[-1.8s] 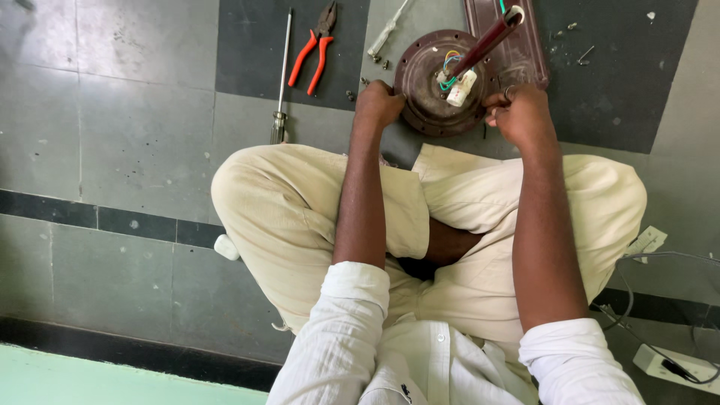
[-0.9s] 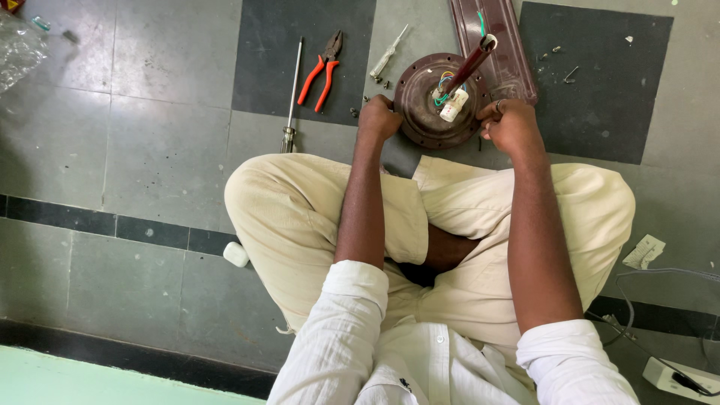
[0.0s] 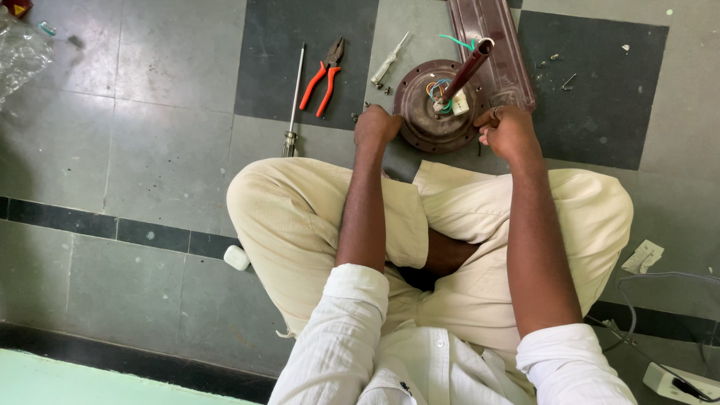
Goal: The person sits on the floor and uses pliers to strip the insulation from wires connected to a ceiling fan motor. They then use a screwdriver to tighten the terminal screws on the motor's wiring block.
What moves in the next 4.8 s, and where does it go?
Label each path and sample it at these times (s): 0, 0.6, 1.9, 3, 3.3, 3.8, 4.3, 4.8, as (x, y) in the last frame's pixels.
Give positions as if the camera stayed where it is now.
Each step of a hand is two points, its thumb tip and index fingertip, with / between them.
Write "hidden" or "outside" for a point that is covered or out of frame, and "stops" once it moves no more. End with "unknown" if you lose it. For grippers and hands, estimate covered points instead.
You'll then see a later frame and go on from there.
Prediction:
left hand: (397, 119)/(382, 117) (399, 119)/(383, 120) (398, 111)/(384, 114) (400, 115)/(389, 106) (400, 105)/(385, 114) (399, 106)/(390, 102) (401, 111)/(385, 113) (407, 119)/(395, 99)
right hand: (485, 127)/(479, 125) (490, 124)/(480, 119) (487, 128)/(479, 124) (494, 120)/(485, 114) (491, 125)/(482, 124) (490, 119)/(483, 118) (493, 121)/(485, 114) (492, 128)/(491, 107)

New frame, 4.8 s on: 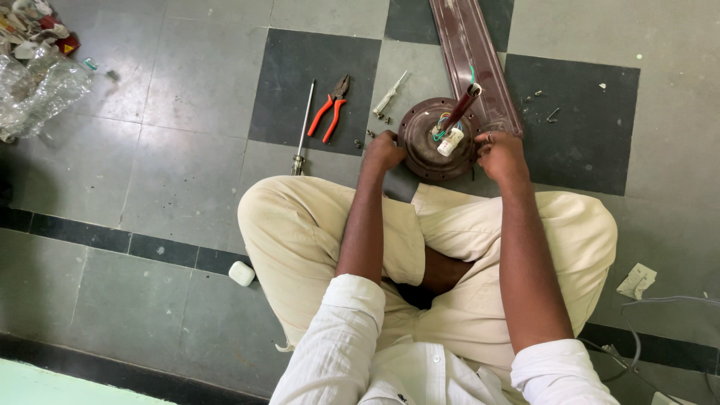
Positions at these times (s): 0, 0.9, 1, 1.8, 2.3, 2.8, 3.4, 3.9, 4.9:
left hand: (405, 150)/(394, 133) (402, 139)/(391, 143) stops

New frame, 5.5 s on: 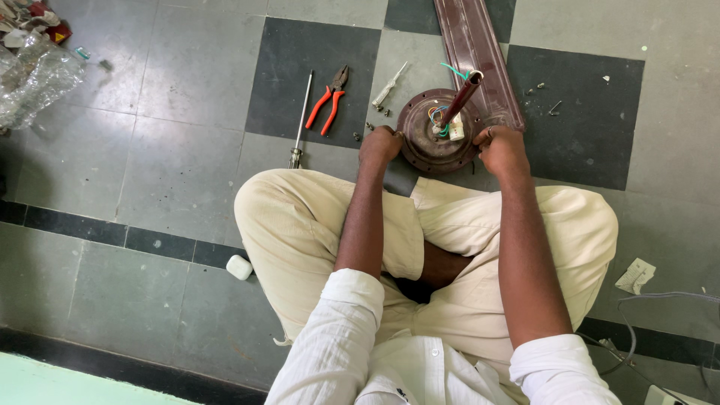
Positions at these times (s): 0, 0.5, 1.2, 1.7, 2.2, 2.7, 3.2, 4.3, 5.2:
right hand: (482, 154)/(478, 144) (483, 154)/(478, 143) (483, 152)/(477, 142) (484, 150)/(479, 141) (484, 150)/(479, 141) (488, 146)/(479, 138) (490, 143)/(480, 139) (489, 146)/(480, 145) (488, 148)/(486, 126)

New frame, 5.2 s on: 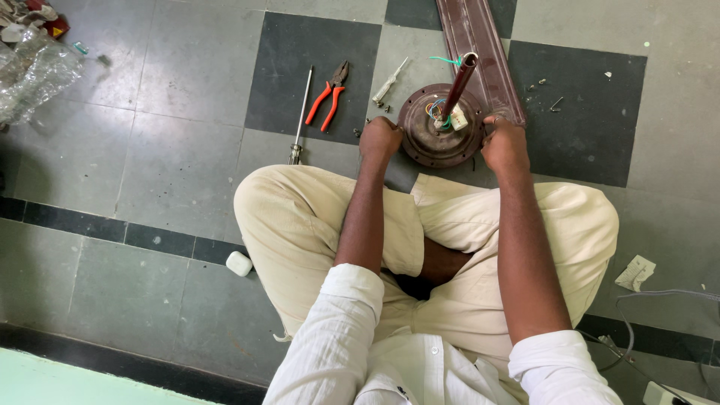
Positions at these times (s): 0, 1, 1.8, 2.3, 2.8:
left hand: (402, 129)/(393, 129) (402, 141)/(393, 134) (402, 127)/(379, 133) (403, 132)/(388, 134) (404, 136)/(391, 114)

